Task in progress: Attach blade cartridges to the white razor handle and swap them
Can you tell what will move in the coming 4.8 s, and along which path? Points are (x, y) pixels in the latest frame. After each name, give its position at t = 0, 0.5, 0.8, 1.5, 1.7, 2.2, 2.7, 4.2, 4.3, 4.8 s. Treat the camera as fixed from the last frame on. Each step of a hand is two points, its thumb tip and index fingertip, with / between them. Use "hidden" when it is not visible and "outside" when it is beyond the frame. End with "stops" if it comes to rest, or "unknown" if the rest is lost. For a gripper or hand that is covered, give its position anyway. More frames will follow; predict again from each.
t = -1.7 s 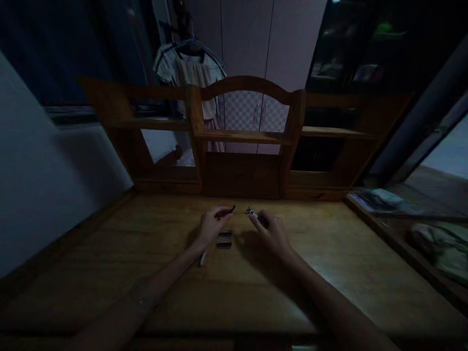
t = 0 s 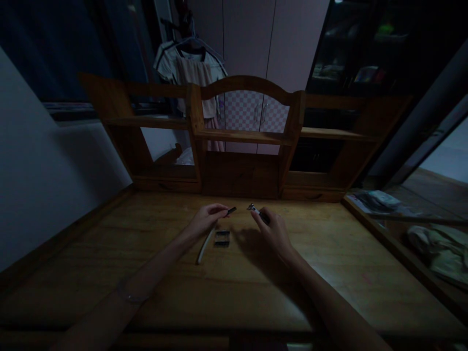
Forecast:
dark blade cartridge: (231, 211) (230, 218) (229, 223) (227, 234) (228, 235) (229, 238) (229, 238) (226, 241) stops
left hand: (228, 212)/(231, 210) (221, 234)/(223, 236) (226, 235)/(226, 236) (230, 229)/(229, 227) (228, 230)/(229, 230) (228, 230)/(231, 232) (230, 231)/(231, 233) (234, 233)/(234, 227) (240, 213)/(240, 212) (218, 227)/(209, 225)

